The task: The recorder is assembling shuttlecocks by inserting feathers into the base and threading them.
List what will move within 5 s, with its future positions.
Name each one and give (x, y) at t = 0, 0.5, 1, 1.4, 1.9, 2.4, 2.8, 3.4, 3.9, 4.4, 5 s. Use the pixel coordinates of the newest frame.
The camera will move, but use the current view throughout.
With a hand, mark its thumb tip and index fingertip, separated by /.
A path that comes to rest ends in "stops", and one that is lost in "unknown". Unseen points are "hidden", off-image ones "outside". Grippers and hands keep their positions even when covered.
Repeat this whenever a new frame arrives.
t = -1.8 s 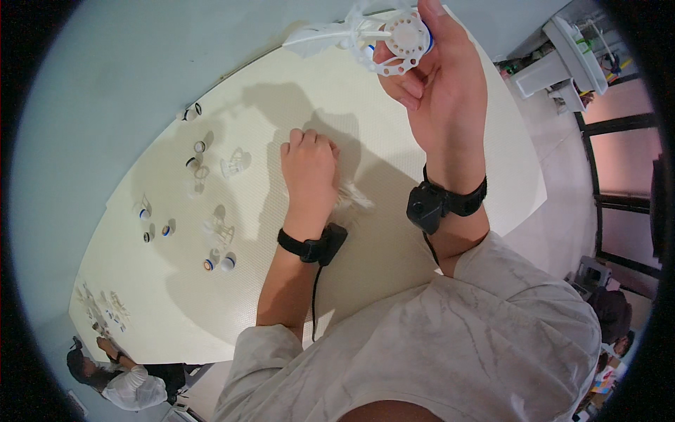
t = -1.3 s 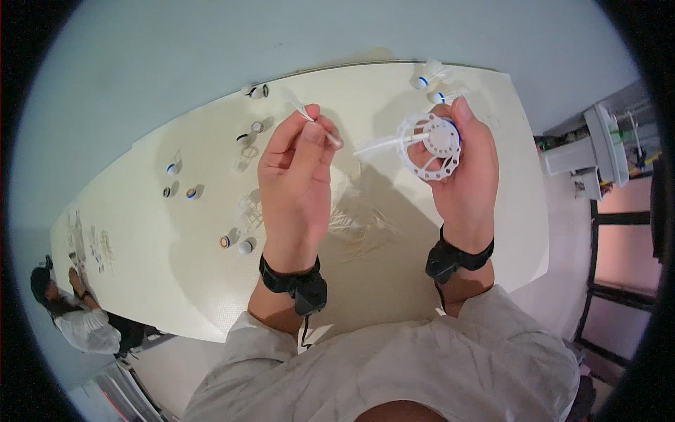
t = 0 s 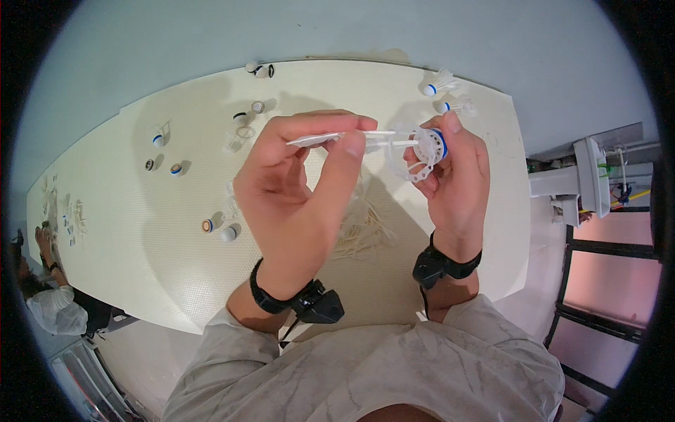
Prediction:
white feather: (335, 136) (336, 140) (336, 140) (350, 142) (356, 135) (358, 134) (362, 133) (362, 138) (364, 131) (358, 132) (361, 137)
left hand: (354, 140)/(346, 116) (351, 138)/(348, 124) (350, 138)/(347, 125) (363, 137)/(363, 117) (353, 134)/(350, 133) (353, 136)/(355, 137) (356, 137)/(359, 140) (364, 145)/(362, 146) (363, 134)/(355, 125) (359, 133)/(350, 138) (385, 145)/(374, 120)
right hand: (450, 106)/(417, 140) (451, 104)/(414, 146) (453, 111)/(412, 140) (443, 111)/(403, 148) (444, 100)/(406, 148) (448, 99)/(408, 146) (448, 97)/(408, 143) (452, 105)/(403, 146) (455, 102)/(410, 145) (452, 101)/(407, 145) (446, 105)/(401, 142)

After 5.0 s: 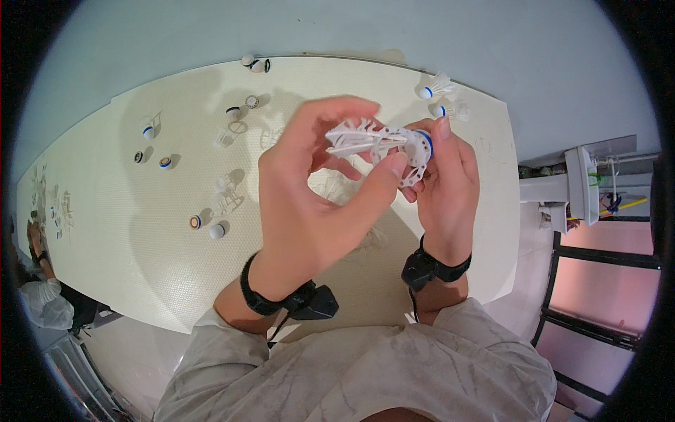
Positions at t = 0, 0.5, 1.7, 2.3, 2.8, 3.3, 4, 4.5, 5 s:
partly assembled shuttlecock with blue band: (406, 150) (403, 164) (391, 168) (390, 168) (445, 118) (451, 123) (492, 152) (432, 198) (412, 221)
white feather: (356, 137) (344, 158) (339, 166) (339, 166) (406, 93) (411, 93) (465, 121) hidden hidden
white feather: hidden hidden hidden hidden hidden hidden (325, 149) (343, 191) (354, 218)
left hand: (382, 147)/(372, 121) (366, 159)/(367, 147) (354, 161)/(363, 146) (352, 160)/(359, 148) (348, 130)/(344, 114) (351, 162)/(336, 160) (329, 129)/(335, 122) (337, 193)/(345, 178) (352, 222)/(361, 202)
right hand: (445, 109)/(397, 143) (436, 123)/(391, 152) (418, 132)/(391, 164) (415, 135)/(388, 158) (484, 100)/(448, 119) (496, 106)/(447, 114) (533, 134)/(486, 149) (431, 176)/(420, 211) (431, 191)/(420, 222)

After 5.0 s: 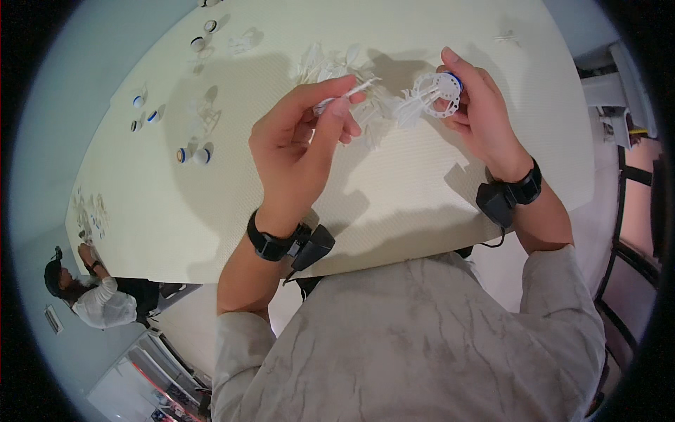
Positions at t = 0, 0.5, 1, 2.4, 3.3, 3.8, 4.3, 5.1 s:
partly assembled shuttlecock with blue band: (437, 94) (435, 101) (433, 102) (434, 108) stops
white feather: (344, 95) (374, 113) (379, 111) (363, 110) (364, 108) (364, 107) (366, 114) (367, 112)
left hand: (342, 101)/(348, 75) (357, 112)/(356, 98) (358, 115)/(364, 100) (357, 108)/(359, 102) unknown
right hand: (448, 48)/(449, 94) (444, 58)/(439, 99) (442, 58)/(438, 105) (436, 61)/(454, 119) (437, 60)/(449, 120) unknown

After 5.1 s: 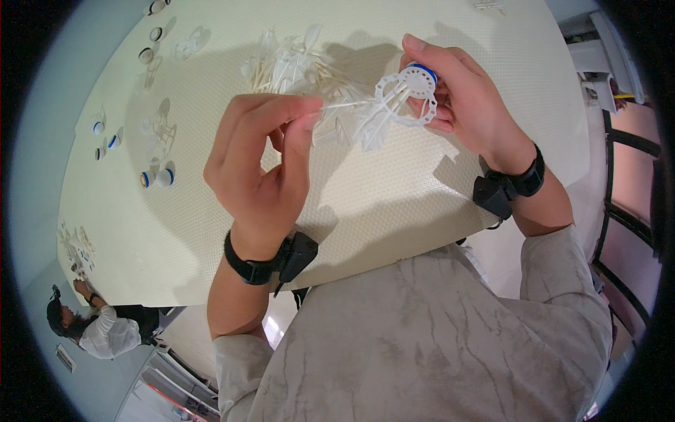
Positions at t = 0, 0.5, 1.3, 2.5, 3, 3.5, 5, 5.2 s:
white feather: (328, 107) (329, 109) (335, 103) (342, 111) (344, 110) (348, 113) (358, 117) (362, 115)
left hand: (307, 105)/(309, 100) (308, 106)/(311, 102) (316, 111)/(314, 101) (321, 123)/(317, 113) (323, 122)/(319, 117) (327, 121)/(324, 120) (329, 130)/(334, 124) (335, 131)/(339, 129)
right hand: (409, 37)/(416, 104) (407, 36)/(420, 103) (405, 42)/(411, 103) (406, 44)/(416, 101) (407, 44)/(416, 101) (409, 45)/(413, 99) (418, 45)/(426, 105) (421, 49)/(432, 106)

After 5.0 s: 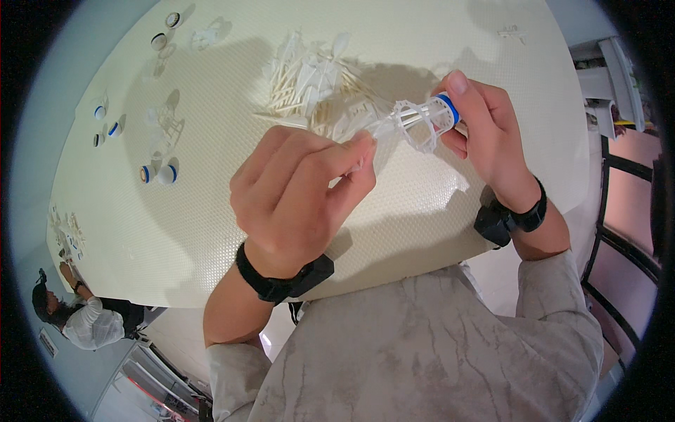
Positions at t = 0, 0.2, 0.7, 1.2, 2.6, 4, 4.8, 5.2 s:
partly assembled shuttlecock with blue band: (426, 120) (429, 120) (435, 134) (434, 137) (426, 145) (448, 197) (450, 199) (442, 200)
white feather: (377, 133) (380, 132) (384, 139) (378, 152) (361, 157) (391, 220) hidden hidden
left hand: (345, 143)/(353, 139) (351, 144)/(358, 144) (384, 145)/(369, 118) (374, 142)/(375, 133) (384, 148)/(385, 126) (410, 206)/(414, 185) (406, 212)/(420, 189) (402, 209)/(413, 188)
right hand: (442, 68)/(441, 127) (444, 72)/(447, 128) (450, 77)/(449, 133) (459, 79)/(448, 135) (442, 93)/(447, 144) (480, 173)/(441, 167) (473, 177)/(437, 175) (462, 185)/(435, 178)

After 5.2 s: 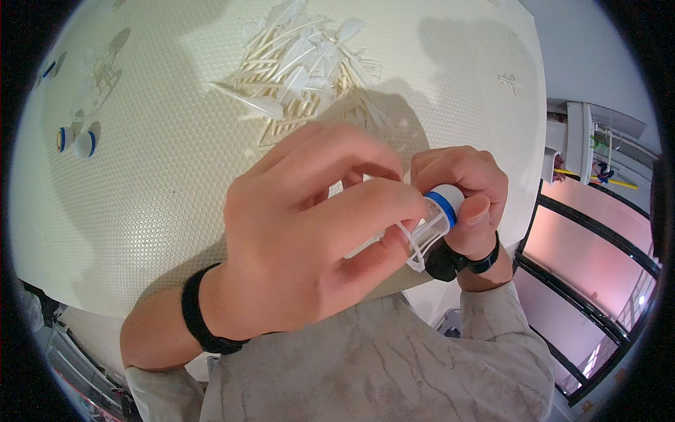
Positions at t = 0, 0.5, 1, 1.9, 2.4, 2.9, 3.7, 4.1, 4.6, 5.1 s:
partly assembled shuttlecock with blue band: (432, 219) (432, 222) (429, 221) (423, 222) (422, 220) (421, 224) (426, 217) (429, 205) (506, 93) (492, 76)
left hand: (383, 221)/(414, 203) (387, 221)/(407, 203) (385, 222)/(409, 204) (375, 220)/(397, 203) (377, 220)/(398, 202) (378, 218)/(397, 205) (374, 218)/(398, 206) (380, 222)/(398, 170) (274, 31)/(290, 24) (266, 51)/(265, 41)

